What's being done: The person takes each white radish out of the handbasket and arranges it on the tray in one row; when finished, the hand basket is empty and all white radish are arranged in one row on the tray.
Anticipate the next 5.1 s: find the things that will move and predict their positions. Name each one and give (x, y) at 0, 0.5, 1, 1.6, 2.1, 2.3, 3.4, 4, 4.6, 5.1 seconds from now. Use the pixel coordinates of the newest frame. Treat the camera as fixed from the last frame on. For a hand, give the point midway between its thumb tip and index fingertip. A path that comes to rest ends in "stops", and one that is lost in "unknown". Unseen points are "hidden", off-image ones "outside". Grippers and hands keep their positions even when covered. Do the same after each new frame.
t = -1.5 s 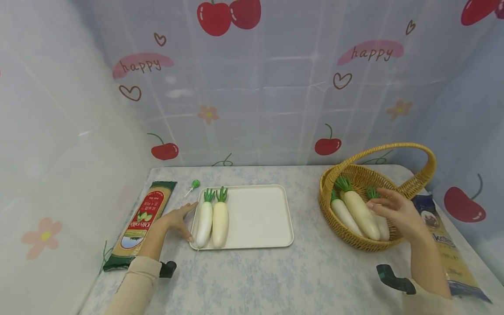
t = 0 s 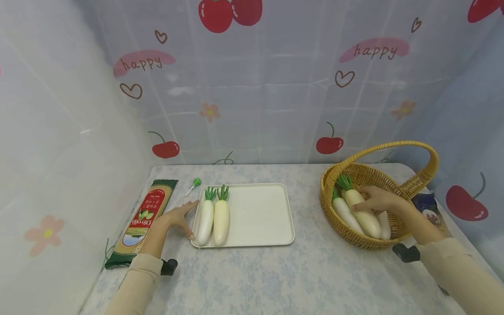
cream radish with green top: (361, 211) (363, 210) (367, 203) (371, 211) (370, 218) (369, 220) (342, 236) (328, 236) (312, 235) (295, 225)
right hand: (357, 200) (359, 197) (365, 188) (373, 195) (374, 203) (372, 205) (345, 218) (328, 219) (312, 218) (296, 209)

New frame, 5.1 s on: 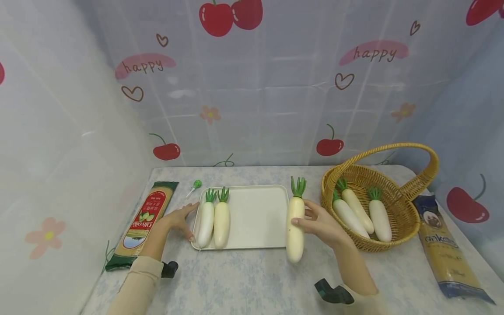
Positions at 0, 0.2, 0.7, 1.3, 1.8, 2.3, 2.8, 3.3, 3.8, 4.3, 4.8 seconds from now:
cream radish with green top: (295, 227) (291, 224) (281, 217) (268, 215) (256, 219) (245, 219) (239, 220) stops
right hand: (296, 210) (291, 207) (282, 202) (267, 202) (256, 206) (245, 206) (241, 207) (238, 207) (238, 208) (240, 210) (247, 210)

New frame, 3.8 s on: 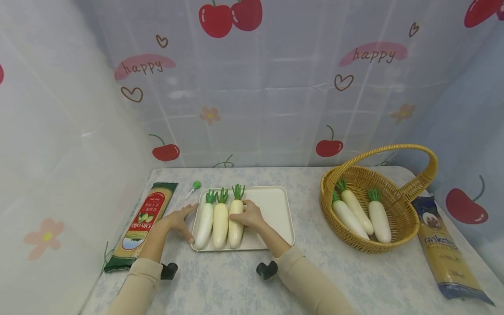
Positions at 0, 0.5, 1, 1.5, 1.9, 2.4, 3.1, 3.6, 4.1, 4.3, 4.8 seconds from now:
right hand: (238, 209) (239, 210) (246, 211) (268, 213) (297, 212) (339, 201) (369, 190) (375, 193) (378, 198) (379, 200) (378, 209)

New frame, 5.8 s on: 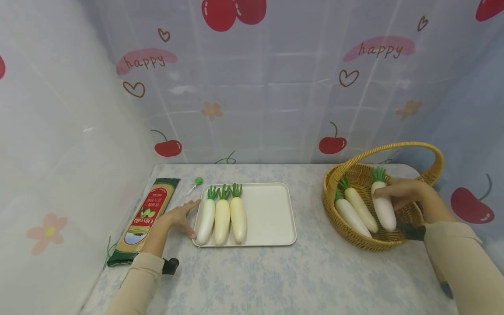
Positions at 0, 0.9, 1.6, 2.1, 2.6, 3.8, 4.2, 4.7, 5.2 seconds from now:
white radish with green top: (383, 205) (383, 205) (384, 217) (386, 225) (381, 233) (358, 245) (344, 242) (327, 239) (311, 231)
right hand: (379, 197) (387, 186) (390, 198) (390, 207) (383, 214) (360, 221) (344, 219) (326, 221) (311, 212)

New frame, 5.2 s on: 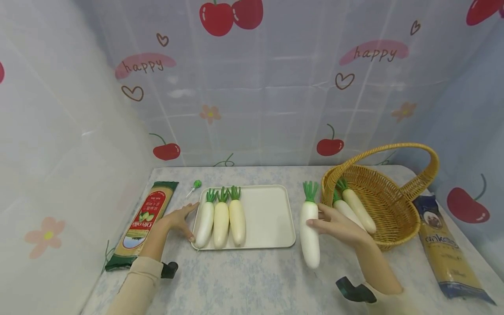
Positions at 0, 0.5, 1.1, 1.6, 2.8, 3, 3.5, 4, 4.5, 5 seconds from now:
white radish with green top: (310, 232) (296, 221) (279, 211) (268, 209) (253, 218) stops
right hand: (310, 213) (296, 203) (279, 197) (269, 198) (253, 208) (253, 209) (253, 209) (254, 210) (258, 212) (278, 209)

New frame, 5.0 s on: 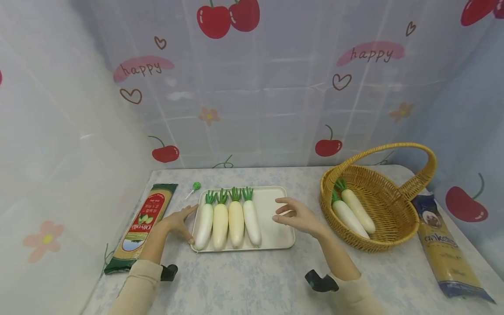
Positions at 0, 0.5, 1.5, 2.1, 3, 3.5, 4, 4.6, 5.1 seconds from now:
cream radish with green top: (358, 210) (358, 210) (358, 210) (358, 210) (358, 210) (358, 209) (358, 210) (361, 210) (365, 202)
right hand: (277, 210) (317, 209) (364, 195) (367, 190) (359, 194) (355, 200) (354, 202) (354, 200) (359, 193)

